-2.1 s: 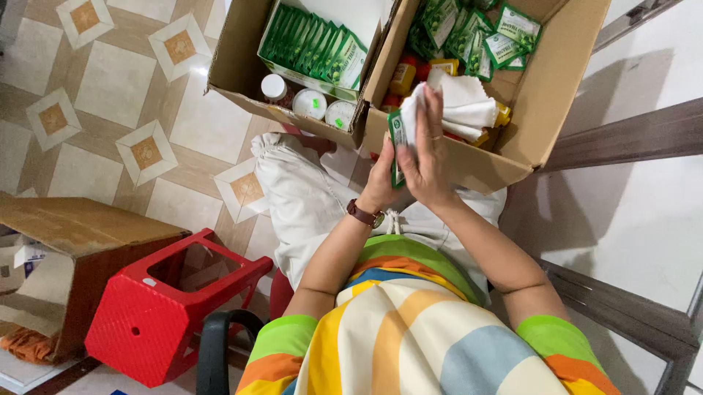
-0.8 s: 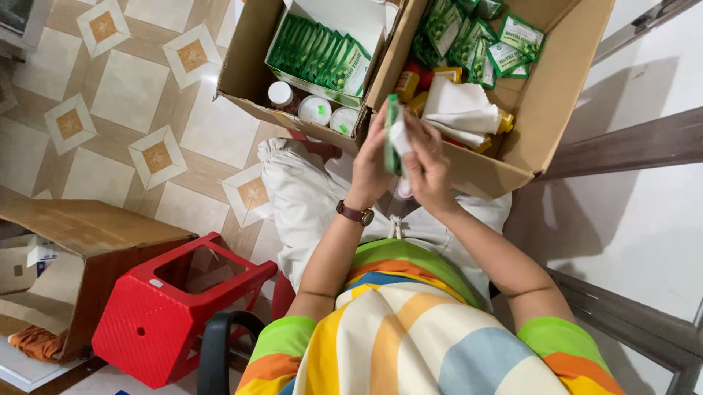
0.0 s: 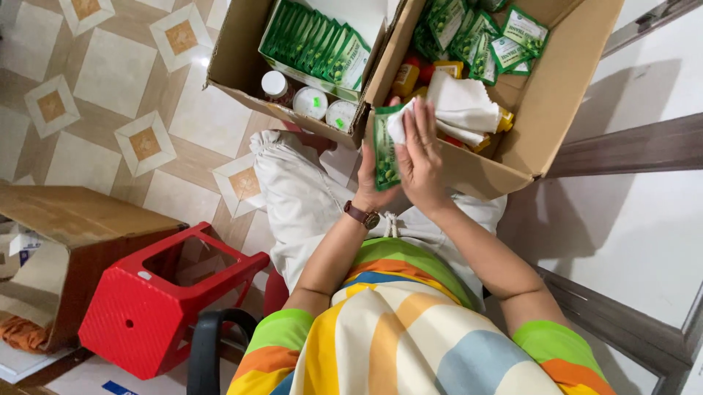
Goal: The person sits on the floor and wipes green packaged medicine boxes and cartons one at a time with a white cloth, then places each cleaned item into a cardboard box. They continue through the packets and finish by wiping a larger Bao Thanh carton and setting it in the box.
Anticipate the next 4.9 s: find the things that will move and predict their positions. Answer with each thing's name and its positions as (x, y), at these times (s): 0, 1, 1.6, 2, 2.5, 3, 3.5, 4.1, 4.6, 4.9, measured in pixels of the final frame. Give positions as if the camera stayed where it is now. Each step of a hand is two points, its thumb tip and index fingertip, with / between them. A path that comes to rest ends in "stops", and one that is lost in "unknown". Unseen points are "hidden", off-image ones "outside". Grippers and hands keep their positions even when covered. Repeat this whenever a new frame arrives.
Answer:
white cloth with pink edge: (401, 124) (451, 124) (449, 125) (452, 123) (449, 143) hidden hidden (466, 101) (428, 148) (372, 135)
green medicine packet: (389, 147) (325, 77) (346, 44) hidden hidden hidden hidden hidden hidden hidden
green medicine packet: (507, 53) (507, 53) (507, 53) (507, 53) (507, 53) (507, 53) (504, 50) (450, 41) (350, 117) (364, 119)
left hand: (359, 142)/(394, 108) (312, 85)/(319, 83) (337, 41)/(332, 33) (349, 43)/(343, 26) (422, 84)/(426, 66) (420, 95)/(424, 76) (418, 96)/(421, 82) (426, 74)/(413, 35) (336, 102)/(361, 70) (343, 115)/(378, 81)
right hand: (398, 142)/(405, 111) (450, 108)/(450, 97) (446, 105)/(447, 97) (447, 106)/(447, 99) (449, 116)/(444, 115) (463, 93)/(461, 90) (477, 88)/(480, 87) (471, 107)/(470, 83) (434, 139)/(435, 124) (372, 154)/(372, 124)

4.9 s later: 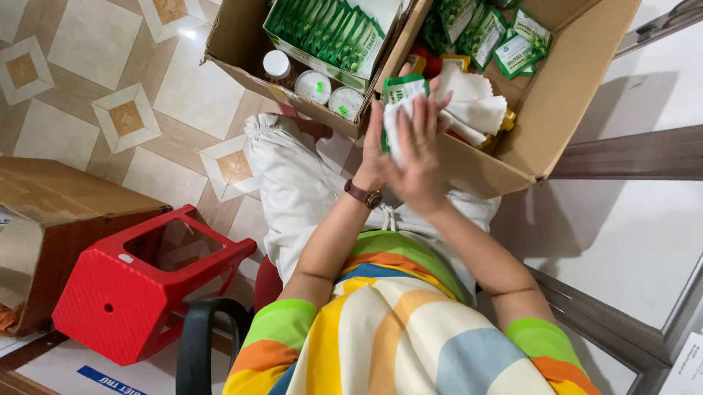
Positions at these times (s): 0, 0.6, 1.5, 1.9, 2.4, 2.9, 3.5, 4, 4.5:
white cloth with pink edge: (399, 123) (427, 119) (458, 111) (416, 129) (392, 110) (388, 129) (432, 153) (464, 111) (462, 107)
green medicine packet: (403, 105) (415, 139) (399, 109) (408, 137) (389, 135) (381, 115) (416, 101) (333, 60) (360, 24)
left hand: (369, 99)/(406, 68) (403, 128)/(433, 121) (376, 105)/(390, 92) (408, 118)/(411, 86) (372, 113)/(404, 100) (362, 100)/(362, 67) (384, 104)/(347, 63) (340, 84)/(345, 79) (352, 33)/(344, 13)
right hand: (396, 143)/(400, 112) (419, 141)/(441, 97) (473, 98)/(461, 87) (421, 135)/(430, 99) (389, 136)/(391, 100) (374, 161)/(393, 118) (434, 117)/(431, 107) (473, 100)/(475, 97) (466, 94)/(467, 93)

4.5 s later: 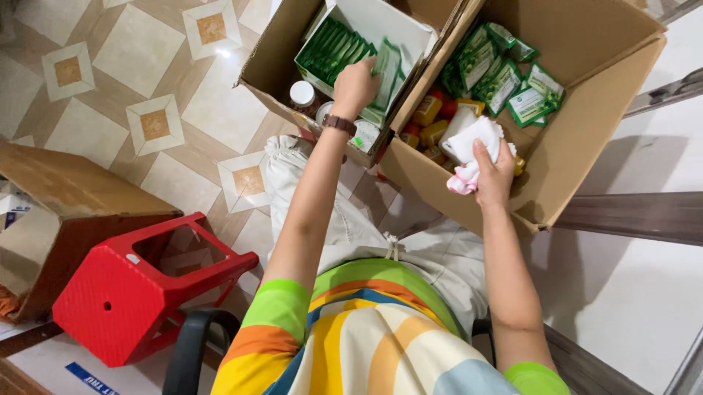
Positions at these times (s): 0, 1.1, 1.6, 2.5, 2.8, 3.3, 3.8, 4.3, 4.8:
white cloth with pink edge: (473, 151) (470, 159) (479, 145) (495, 120) (441, 177) (457, 136) (390, 151) (418, 142) (370, 166)
green medicine packet: hidden hidden hidden (494, 84) (445, 131) (421, 156) (405, 147) (405, 159) (402, 134)
left hand: (377, 72)/(372, 54) (458, 122)/(462, 110) (447, 135)/(455, 119) (453, 121)/(451, 102) (444, 115)/(445, 96) (404, 127)/(440, 119) (372, 125)/(411, 107) (391, 134)/(425, 116) (362, 118)/(410, 99)
right hand: (478, 140)/(480, 139) (474, 150)/(473, 143) (463, 105)/(470, 116) (490, 120)/(498, 102) (453, 183)/(449, 164) (436, 158)/(469, 117) (389, 180)/(391, 151) (395, 174)/(417, 130) (369, 192)/(365, 173)

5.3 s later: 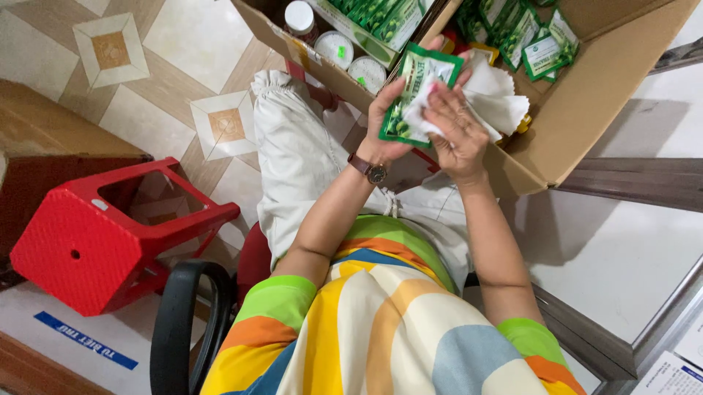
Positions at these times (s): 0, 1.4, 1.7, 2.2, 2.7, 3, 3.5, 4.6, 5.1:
white cloth with pink edge: (425, 110) (447, 89) (382, 117) (438, 141) (463, 117) (496, 105) (490, 110) (490, 107) (506, 84)
green medicine packet: (420, 95) (418, 120) (401, 89) (434, 78) (424, 63) outside outside hidden hidden
left hand: (395, 76)/(441, 43) (400, 92)/(435, 89) (369, 68)/(418, 50) (413, 85)/(383, 46) (415, 82)/(419, 74) (351, 23)/(344, 9) (375, 6)/outside (498, 64)/(518, 44) (476, 85)/(492, 66)
right hand: (424, 127)/(423, 109) (423, 125)/(454, 82) (373, 157)/(382, 115) (458, 109)/(452, 100) (477, 107)/(473, 100) (505, 93)/(505, 98) (497, 98)/(499, 93) (488, 106)/(486, 104) (532, 86)/(536, 61)

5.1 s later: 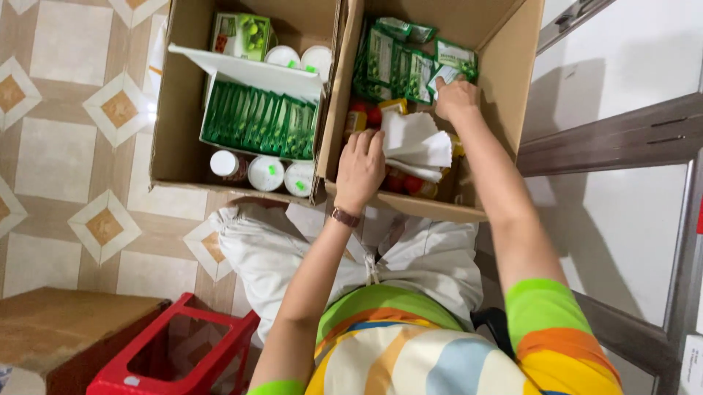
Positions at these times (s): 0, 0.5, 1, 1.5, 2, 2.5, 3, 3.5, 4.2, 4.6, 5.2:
white cloth with pink edge: (419, 113) (430, 83) (442, 75) (398, 228) (320, 206) (356, 196) (321, 217) (353, 190) (315, 223) (336, 204) (317, 217)
green medicine packet: (457, 57) (452, 57) (421, 46) (348, 182) (324, 191) (345, 218) (332, 208) (351, 218) (333, 195) (337, 224) (323, 216)
left hand: (379, 149)/(382, 130) (375, 146)/(376, 127) (371, 148)/(372, 133) (329, 164)/(365, 146) (301, 195)/(337, 176) (333, 204)/(361, 181) (292, 208)/(338, 190) (353, 200)/(367, 183) (311, 197)/(338, 173) (316, 203)/(345, 176) (289, 213)/(336, 175)
right hand: (446, 100)/(439, 76) (441, 82)/(446, 55) (440, 77)/(435, 56) (424, 230)/(392, 219) (322, 244)/(316, 207) (351, 219)/(358, 180) (323, 251)/(309, 229) (362, 200)/(356, 178) (324, 247)/(309, 231) (342, 223)/(335, 194) (321, 240)/(310, 218)

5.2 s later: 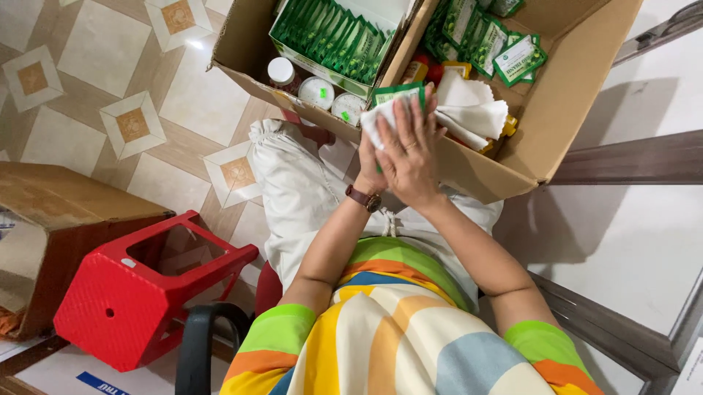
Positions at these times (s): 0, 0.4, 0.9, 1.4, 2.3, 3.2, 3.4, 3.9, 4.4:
white cloth with pink edge: (383, 121) (441, 97) (426, 133) (422, 160) (447, 148) (453, 123) stops
green medicine packet: (398, 110) (406, 131) (364, 117) (385, 125) (402, 148) (345, 16) (345, 18) (333, 7) (335, 25)
left hand: (355, 114)/(410, 90) (392, 129)/(416, 115) (366, 112)/(388, 87) (364, 118)/(382, 100) (370, 124)/(385, 98) (333, 34)/(325, 21) (335, 40)/(329, 26) (330, 28)/(321, 16) (327, 40)/(317, 32)
right hand: (378, 148)/(378, 117) (443, 107)/(440, 91) (429, 118)/(421, 115) (411, 144)/(403, 132) (433, 144)/(432, 129) (444, 108)/(444, 106) stops

